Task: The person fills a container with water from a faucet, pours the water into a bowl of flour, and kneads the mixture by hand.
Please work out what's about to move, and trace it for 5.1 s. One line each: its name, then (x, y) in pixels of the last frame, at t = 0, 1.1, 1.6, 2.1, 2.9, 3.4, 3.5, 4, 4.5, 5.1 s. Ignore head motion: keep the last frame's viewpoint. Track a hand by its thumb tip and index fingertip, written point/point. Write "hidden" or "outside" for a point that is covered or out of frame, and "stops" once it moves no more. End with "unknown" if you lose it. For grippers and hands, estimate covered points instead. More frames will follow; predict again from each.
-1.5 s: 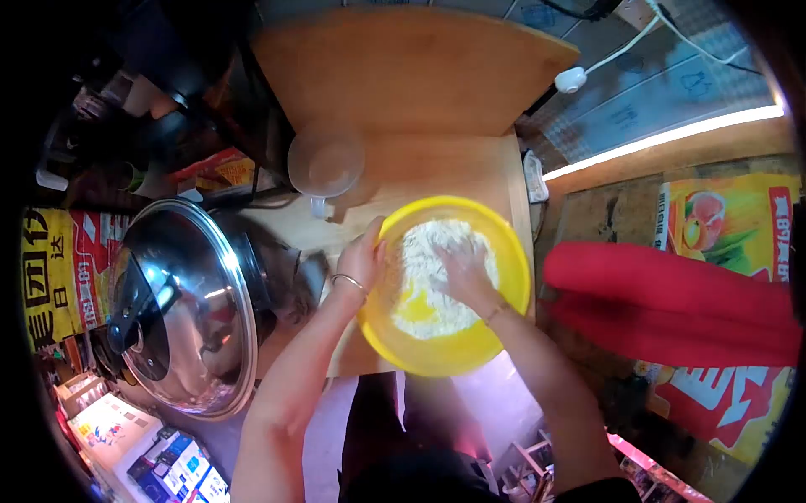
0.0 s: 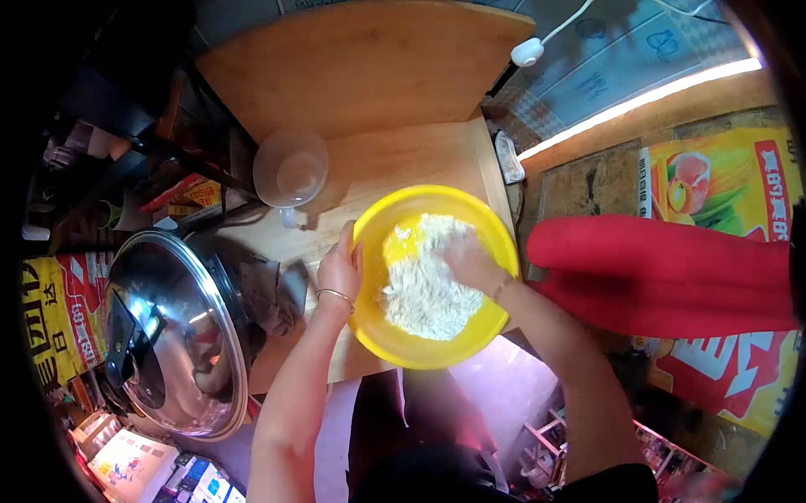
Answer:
clear plastic measuring jug: (291, 171) (291, 171) (291, 171) (291, 171) (291, 171) (291, 171) (291, 167) (316, 196) (331, 304) (323, 291)
crumbly white flour dough: (431, 280) (428, 284) (425, 279) (428, 260) (420, 269) (419, 265) (420, 267) (422, 267) (428, 261) (426, 260)
left hand: (357, 245)/(350, 220) (357, 242)/(350, 220) (358, 242)/(351, 220) (348, 269)/(333, 247) (345, 254)/(332, 229) (294, 211)/(252, 212) (288, 194)/(255, 197) (289, 242)/(265, 221) (288, 339)/(263, 302) (278, 326)/(253, 289)
right hand: (438, 276)/(422, 261) (420, 319)/(405, 298) (419, 266)/(412, 243) (388, 293)/(386, 271) (398, 320)/(397, 287) (404, 309)/(396, 279) (399, 279)/(397, 246) (400, 281)/(396, 254) (398, 319)/(395, 292) (380, 297)/(368, 279)

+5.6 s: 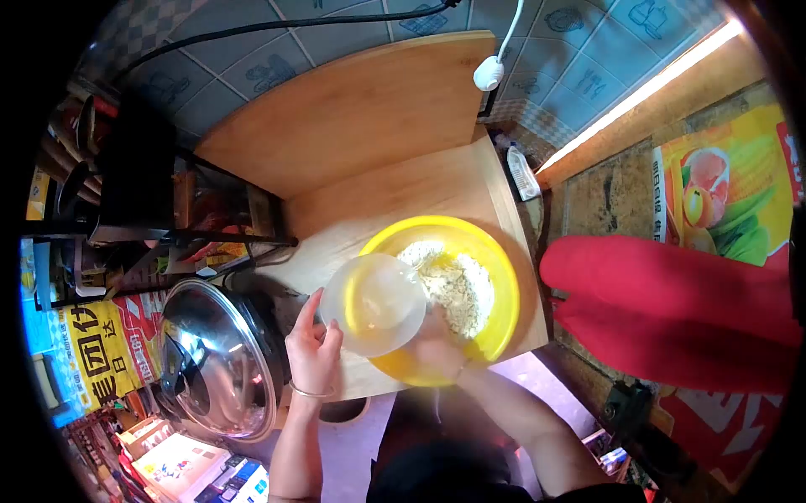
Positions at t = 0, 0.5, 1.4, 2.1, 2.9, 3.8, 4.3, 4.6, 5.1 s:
clear plastic measuring jug: (373, 304) (327, 227) (316, 208) stops
crumbly white flour dough: (450, 289) (433, 297) (433, 281) (438, 285) (444, 297) (433, 295) (430, 302) (429, 308) (432, 297)
left hand: (332, 324)/(318, 292) (308, 264)/(296, 245) (355, 272)/(349, 254) (367, 261)/(358, 245) (366, 264)/(356, 248) (359, 265)/(359, 256) (359, 262)/(362, 257) (359, 273)/(363, 267) (369, 265)/(360, 254)
right hand: (398, 334)/(397, 312) (419, 294)/(418, 275) (386, 322)/(390, 293) (395, 309)/(397, 280) (422, 320)/(409, 305) (390, 329)/(386, 319) (413, 362)/(399, 350) (382, 306)/(376, 296) (404, 273)/(404, 255)

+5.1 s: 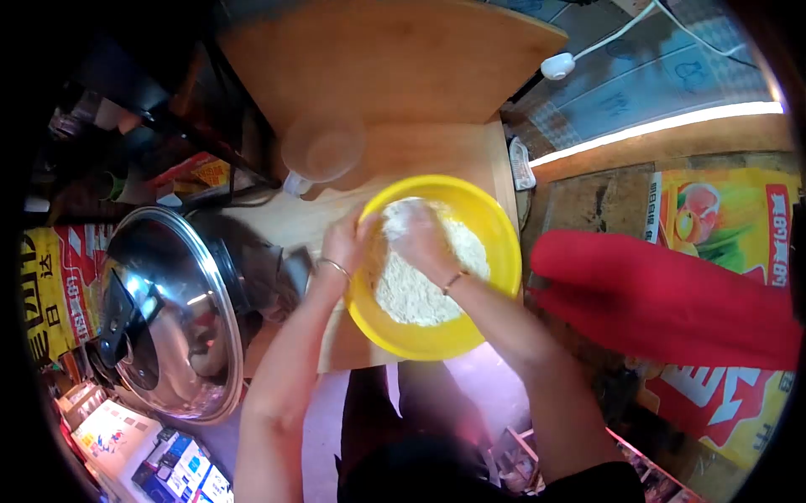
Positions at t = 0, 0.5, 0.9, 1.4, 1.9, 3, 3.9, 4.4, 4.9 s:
yellow plastic mixing bowl: (433, 267) (429, 269) (433, 280) (428, 294) (453, 263) (455, 256) (456, 250) (457, 245) (437, 259)
crumbly white flour dough: (429, 265) (428, 266) (431, 277) (423, 289) (450, 263) (450, 256) (449, 249) (459, 249) (440, 254)
left hand: (374, 219)/(361, 206) (366, 229)/(357, 210) (361, 284)/(347, 271) (369, 242)/(360, 212) (383, 247)/(372, 223) (385, 220)/(375, 200) (392, 208)/(383, 193) (388, 210)/(377, 196) (370, 213)/(355, 197)
right hand: (403, 236)/(405, 217) (485, 276)/(483, 270) (423, 325)/(423, 309) (427, 310)/(428, 272) (421, 256)/(427, 230) (442, 265)/(445, 234) (420, 257)/(431, 224) (412, 268)/(411, 243) (425, 304)/(424, 271)

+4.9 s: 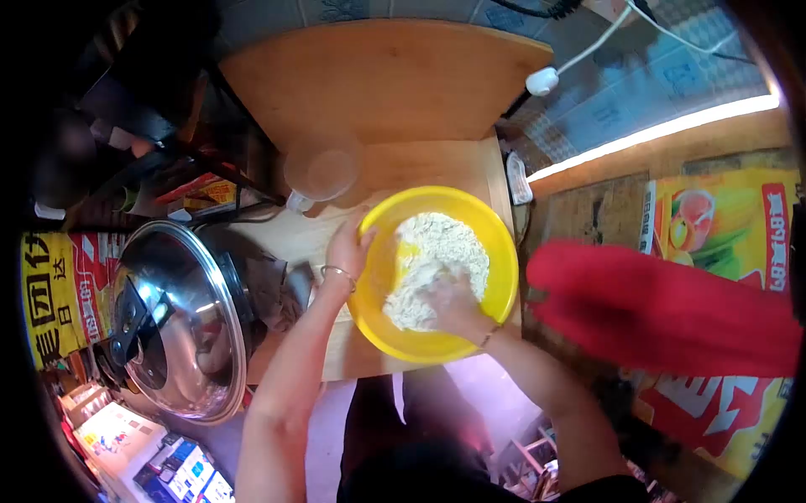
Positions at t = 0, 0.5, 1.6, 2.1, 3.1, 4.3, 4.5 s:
yellow plastic mixing bowl: (432, 274) (444, 269) (431, 265) (448, 254) (432, 263) stops
left hand: (367, 230)/(354, 216) (381, 232)/(372, 215) (360, 262)/(345, 247) (384, 220)/(373, 203) (366, 252)/(352, 234) (366, 264)/(355, 251) (365, 263)/(353, 252)
right hand: (422, 317)/(421, 286) (434, 275)/(430, 244) (421, 310)/(419, 276) (439, 273)/(443, 239) (398, 302)/(397, 277) (384, 273)/(395, 247) (425, 253)/(420, 252)

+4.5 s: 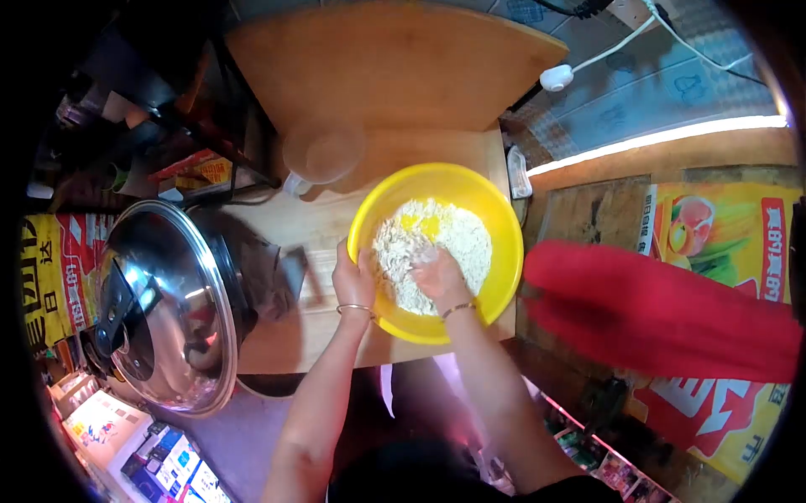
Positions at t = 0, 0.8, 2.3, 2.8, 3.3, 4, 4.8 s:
yellow plastic mixing bowl: (436, 253) (427, 266) (436, 268) (441, 267) (431, 271) (440, 265) (445, 266)
crumbly white flour dough: (433, 255) (423, 265) (436, 265) (436, 278) (425, 271) (438, 273) (445, 269)
left hand: (363, 250)/(352, 239) (365, 296)/(351, 288) (370, 231)/(363, 213) (369, 247)/(360, 226) (361, 235)/(353, 217) (367, 237)/(359, 222) (376, 241)/(370, 230)
right hand: (424, 242)/(418, 241) (442, 282)/(444, 258) (393, 315)/(388, 275) (434, 309)/(427, 275) (413, 268)/(427, 229) (434, 317)/(423, 286) (392, 283)/(396, 281)

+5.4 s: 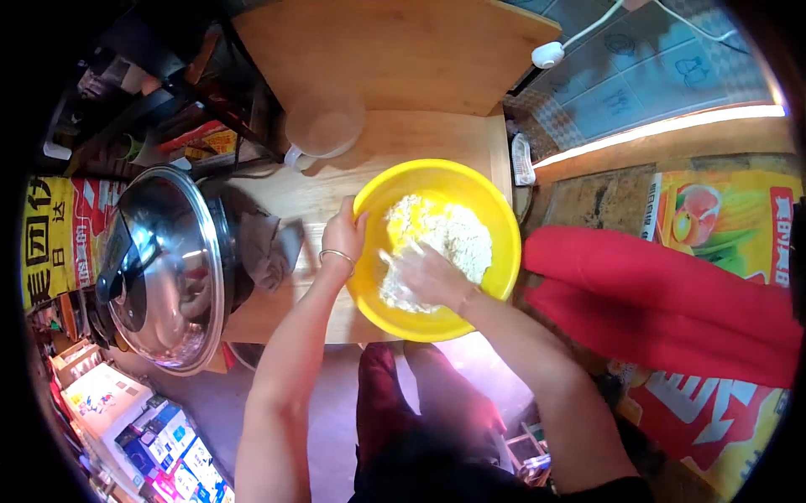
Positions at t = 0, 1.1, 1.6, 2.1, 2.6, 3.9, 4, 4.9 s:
crumbly white flour dough: (438, 251) (437, 249) (426, 253) (430, 263) (429, 262) (426, 259) stops
left hand: (366, 212)/(356, 202) (371, 217)/(364, 211) (358, 229)/(349, 211) (360, 227)/(353, 209) (358, 232)/(350, 215) (356, 231)/(349, 226) (356, 231)/(349, 225) (355, 225)/(347, 220)
right hand: (401, 284)/(404, 274) (387, 226)/(391, 231) (417, 230)/(428, 213) (395, 274)/(395, 263) (384, 252)/(384, 252) (384, 247)/(390, 248) (382, 243)/(387, 241) (376, 268)/(381, 263)

